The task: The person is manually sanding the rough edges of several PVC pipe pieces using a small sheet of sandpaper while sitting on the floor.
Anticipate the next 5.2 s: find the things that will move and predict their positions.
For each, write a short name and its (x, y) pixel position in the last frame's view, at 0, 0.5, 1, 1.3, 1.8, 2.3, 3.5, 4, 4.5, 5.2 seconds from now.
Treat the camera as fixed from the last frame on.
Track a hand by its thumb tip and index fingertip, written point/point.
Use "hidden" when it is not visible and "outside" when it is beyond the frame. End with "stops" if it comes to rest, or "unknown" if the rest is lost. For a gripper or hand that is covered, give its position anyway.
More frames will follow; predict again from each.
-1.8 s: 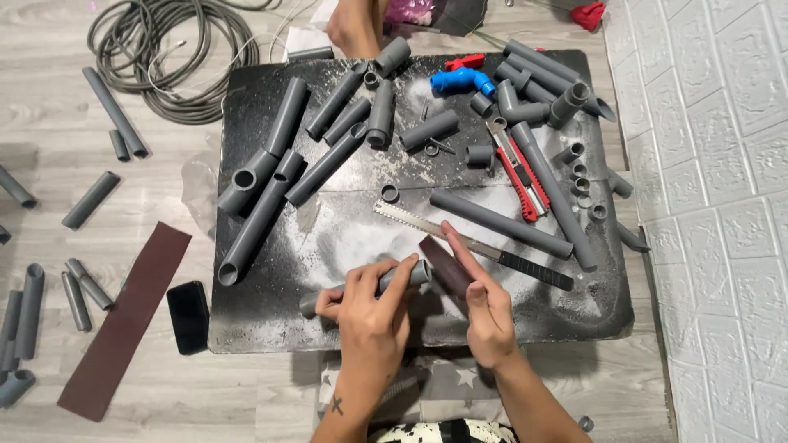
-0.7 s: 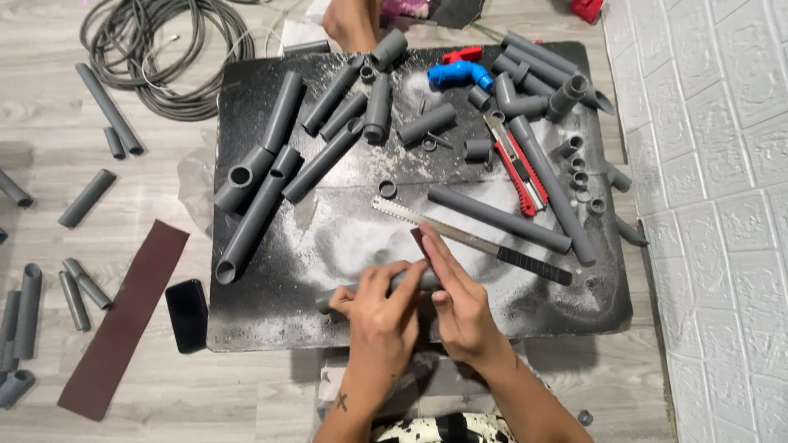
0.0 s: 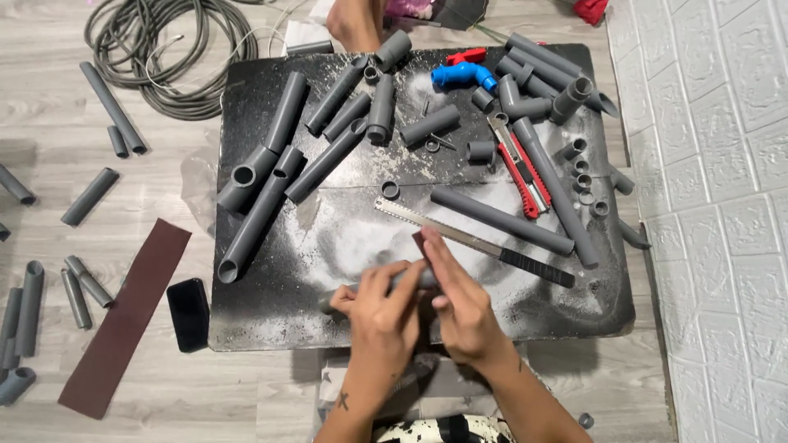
gray PVC pipe: (379, 288) (373, 288) (371, 277) (374, 283) (385, 291) (390, 289) (401, 284) (388, 278) stops
small brown sandpaper piece: (424, 249) (418, 254) (416, 255) (417, 256) (421, 261) (419, 256) (400, 260) (390, 262) hidden hidden
left hand: (407, 289)/(412, 261) (409, 290)/(412, 261) (407, 283)/(412, 253) (414, 286)/(419, 262) (418, 295)/(422, 272) (418, 294)/(421, 269) (387, 290)/(386, 280) (400, 294)/(384, 290) (389, 295)/(389, 281) (387, 293)/(379, 283)
right hand: (428, 302)/(424, 254) (431, 313)/(425, 259) (431, 308)/(427, 255) (438, 306)/(431, 255) (438, 319)/(429, 263) (434, 317)/(427, 261) (417, 322)/(407, 265) (407, 329)/(398, 271) (407, 335)/(394, 275) (412, 329)/(397, 271)

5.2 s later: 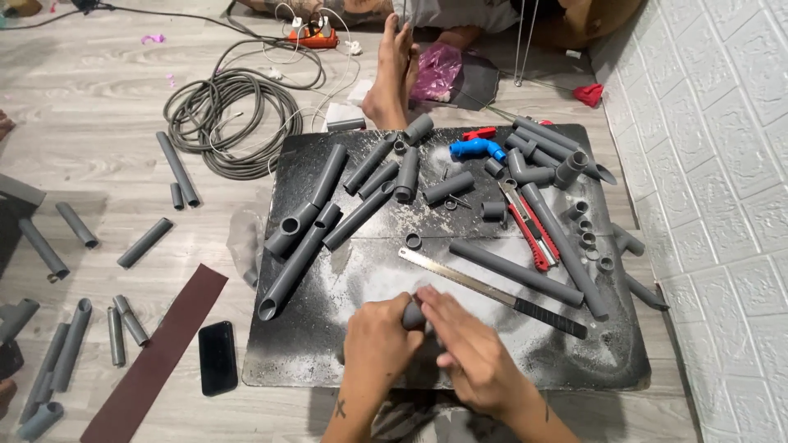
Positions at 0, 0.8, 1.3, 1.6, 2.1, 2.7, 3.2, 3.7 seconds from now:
gray PVC pipe: (411, 317) (407, 322) (408, 321) (411, 316) (420, 331) (438, 307) (483, 384) (444, 334)
small brown sandpaper piece: hidden hidden hidden (414, 305) (420, 306) (496, 323) (502, 335) (495, 321)
left hand: (412, 332)/(405, 323) (418, 324)/(411, 326) (422, 334)/(415, 324) (423, 344)/(414, 339) (421, 346)/(409, 340) (483, 291)/(449, 327) (563, 372)/(508, 388) (492, 321)/(464, 344)
right hand: (439, 356)/(425, 304) (437, 366)/(419, 312) (436, 371)/(420, 316) (443, 367)/(423, 313) (446, 377)/(430, 319) (527, 340)/(488, 305) (504, 349)/(483, 324) (510, 332)/(497, 303)

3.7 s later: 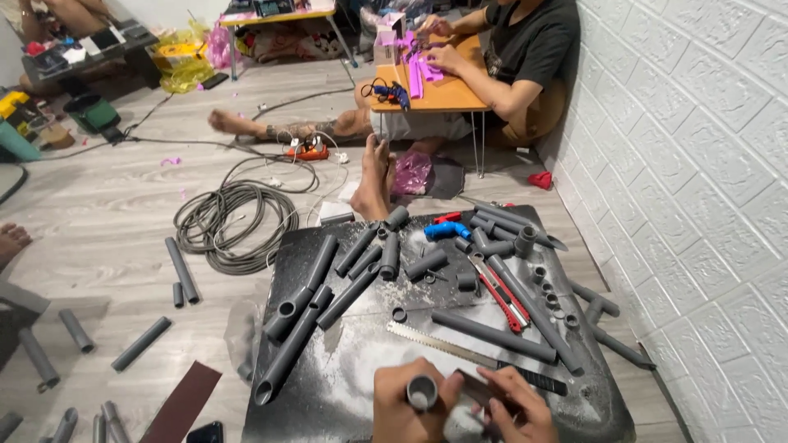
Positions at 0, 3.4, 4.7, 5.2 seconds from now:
small brown sandpaper piece: (477, 388) (430, 352) (442, 348) (435, 365)
left hand: (459, 376)/(441, 403) (428, 375)/(420, 400) (441, 377)/(432, 400) (423, 395)/(415, 385)
right hand: (490, 397)/(476, 370) (649, 416)/(574, 382) (459, 355)/(446, 337) (461, 400)/(443, 370)

